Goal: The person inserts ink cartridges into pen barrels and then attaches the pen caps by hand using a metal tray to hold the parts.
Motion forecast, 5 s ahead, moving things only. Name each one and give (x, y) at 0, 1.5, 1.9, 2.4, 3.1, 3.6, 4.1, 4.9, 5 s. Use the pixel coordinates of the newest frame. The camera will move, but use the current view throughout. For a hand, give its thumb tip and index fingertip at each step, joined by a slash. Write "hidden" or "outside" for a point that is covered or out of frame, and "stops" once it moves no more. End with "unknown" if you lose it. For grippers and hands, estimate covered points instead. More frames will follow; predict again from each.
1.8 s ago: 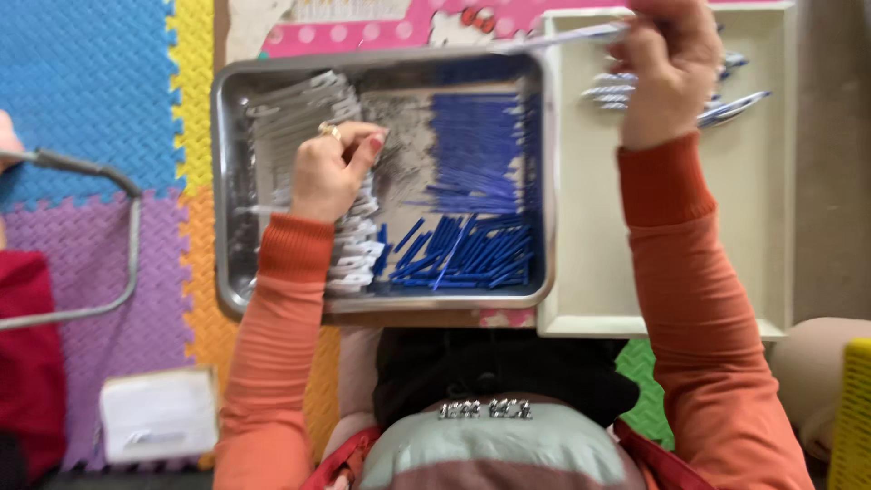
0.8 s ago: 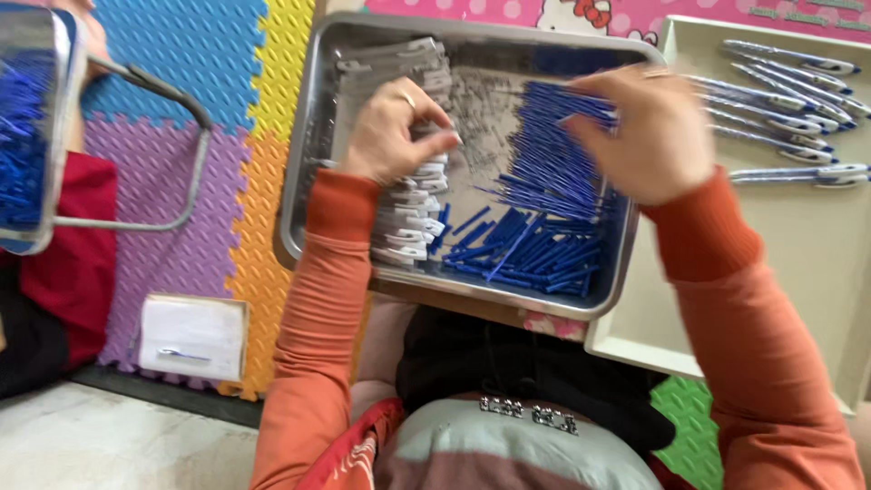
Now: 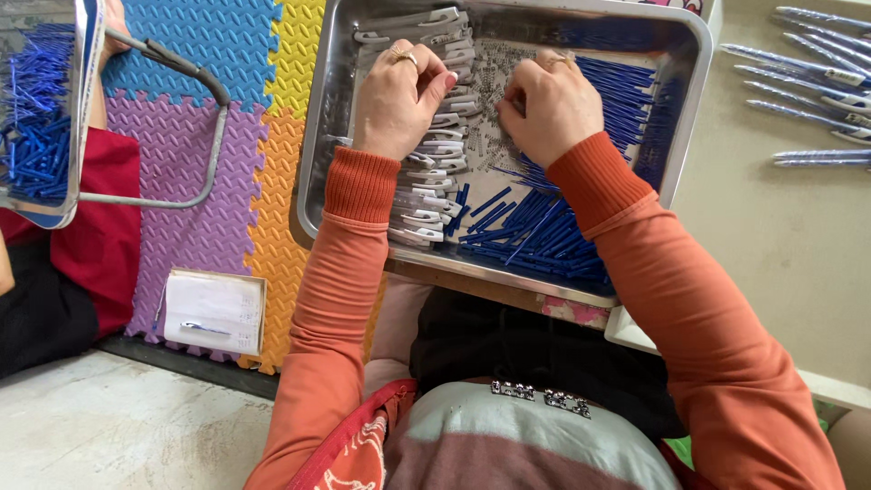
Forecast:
clear pen barrel with white clip: hidden (443, 93) (453, 94) (462, 89) (456, 90) (457, 89) (446, 82) (462, 90) (459, 86)
left hand: (452, 71)/(435, 82) (473, 83)/(460, 78) (466, 93)/(473, 77) (468, 85)/(485, 70) (466, 79)/(484, 71) (464, 79)/(481, 72) (454, 69)/(470, 64) (475, 86)/(485, 83) (443, 67)/(452, 91)
right hand: (504, 101)/(514, 101) (504, 79)/(505, 77) (507, 78)/(505, 73) (511, 69)/(504, 65) (594, 54)/(599, 43) (606, 57)/(607, 56) (539, 60)/(527, 58) unknown

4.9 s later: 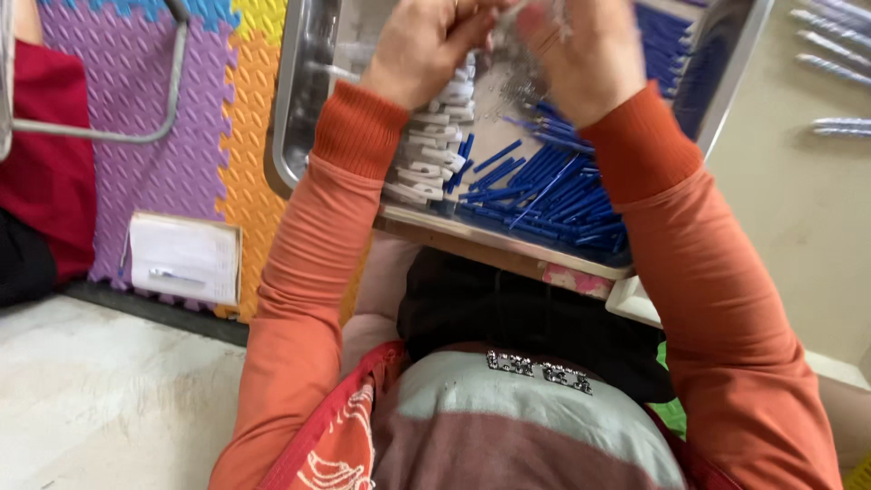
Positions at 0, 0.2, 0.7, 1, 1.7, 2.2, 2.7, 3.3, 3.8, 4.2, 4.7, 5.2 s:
clear pen barrel with white clip: (476, 19) (473, 13) outside (475, 6) (488, 21) (496, 20) (500, 15) (505, 15) (505, 17) (506, 18) (517, 13) outside
short blue pen plunger: hidden hidden (514, 111) outside outside outside hidden hidden hidden hidden hidden hidden
left hand: (493, 14)/(504, 12) outside/(463, 20) outside outside (496, 10)/(514, 2) (498, 30)/outside (500, 27)/outside (495, 33)/(524, 18) (495, 34)/(524, 21) (497, 35)/(526, 20) (501, 19)/(523, 24) (513, 22)/(527, 26)

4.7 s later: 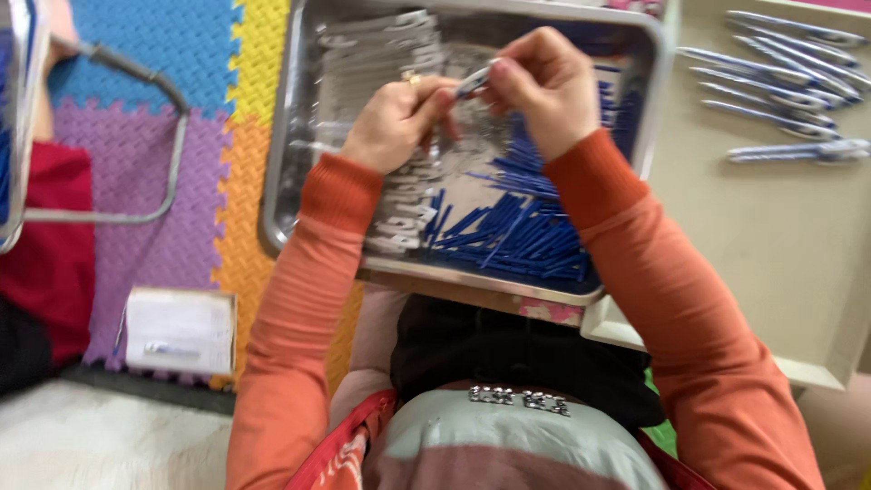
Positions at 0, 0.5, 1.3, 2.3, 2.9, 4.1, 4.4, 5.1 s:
clear pen barrel with white clip: (465, 87) (807, 21) (812, 32) hidden hidden hidden hidden hidden
clear pen barrel with white clip: hidden hidden hidden (373, 105) (423, 84) (438, 99) (430, 70) (431, 82)
left hand: (453, 93)/(474, 94) (464, 94)/(478, 95) (410, 90)/(410, 83) (392, 110)/(378, 99) (430, 73)/(424, 90) (448, 95)/(451, 91) (433, 73)/(443, 69) (439, 79)/(442, 75)
right hand: (491, 63)/(502, 66) outside (526, 54)/(520, 54) (470, 106)/(479, 95) (471, 106)/(484, 95) (485, 77)/(474, 74) (561, 31)/(586, 55) (512, 54)/(513, 60)

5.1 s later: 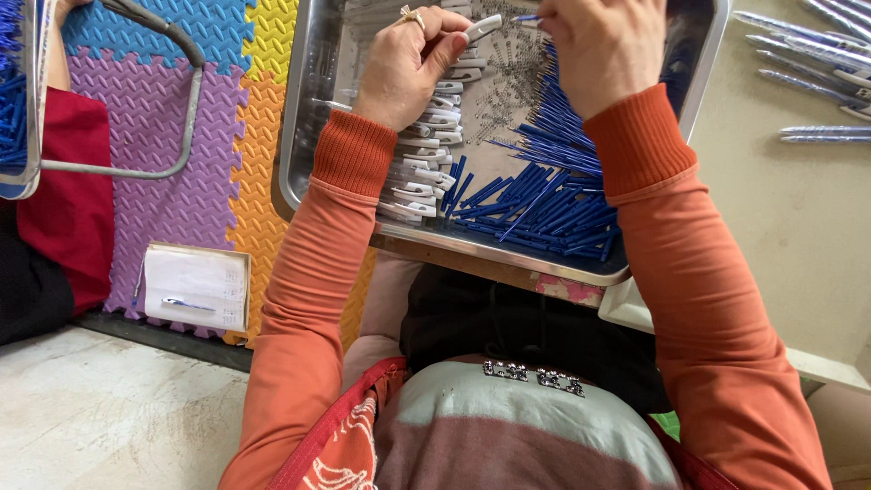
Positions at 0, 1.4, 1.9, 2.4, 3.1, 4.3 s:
clear pen barrel with white clip: (457, 39) hidden hidden hidden (462, 42) (496, 42)
short blue pen plunger: hidden (460, 193) (458, 187) (486, 137) (529, 21) hidden
right hand: (547, 10)/(548, 17) (521, 49)/(525, 57) (470, 180)/(462, 163) (491, 141)/(490, 133) (553, 3)/(542, 5) (539, 3)/(537, 3)

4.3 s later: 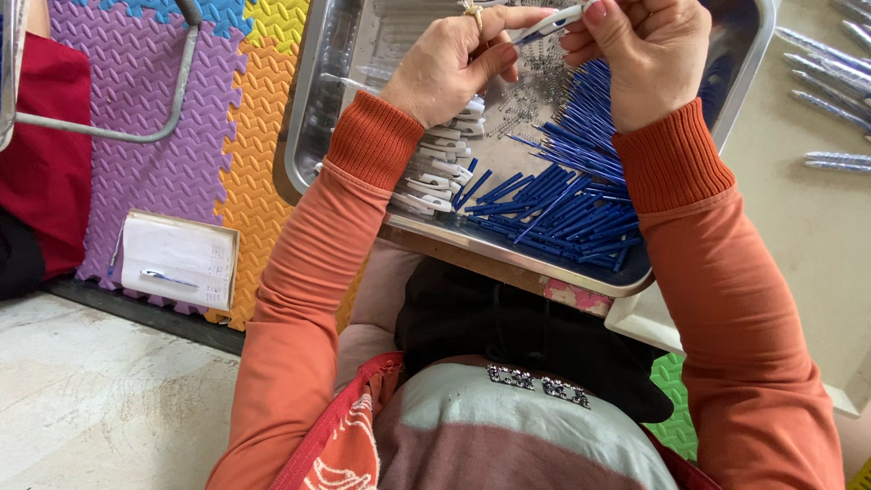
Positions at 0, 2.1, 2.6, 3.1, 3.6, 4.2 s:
clear pen barrel with white clip: (531, 34) (834, 139) stops
clear pen barrel with white clip: hidden (482, 23) (487, 25) (503, 37) (500, 27) (495, 15)
left hand: (515, 47)/(546, 10) (496, 17)/(463, 27) (498, 22)/(478, 27) (510, 34)/(524, 25) (492, 3)/(498, 39) (503, 12)/(514, 5)
right hand: outside (553, 38)/(559, 46) (569, 21)/(576, 29) (554, 28)/(559, 21) (612, 20)/(629, 32) outside/(622, 1)

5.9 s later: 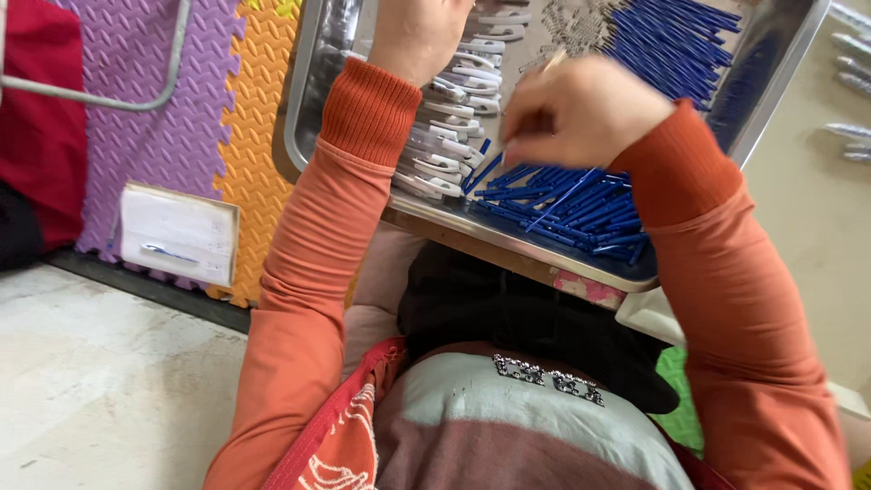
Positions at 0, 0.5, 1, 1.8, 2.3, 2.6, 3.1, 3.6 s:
clear pen barrel with white clip: (531, 10) outside outside outside (540, 1) (538, 7) (549, 7) (551, 8)
short blue pen plunger: (483, 173) (529, 114) outside outside hidden hidden hidden hidden
right hand: (508, 149)/(512, 135) (539, 107)/(527, 104) outside outside outside outside outside outside

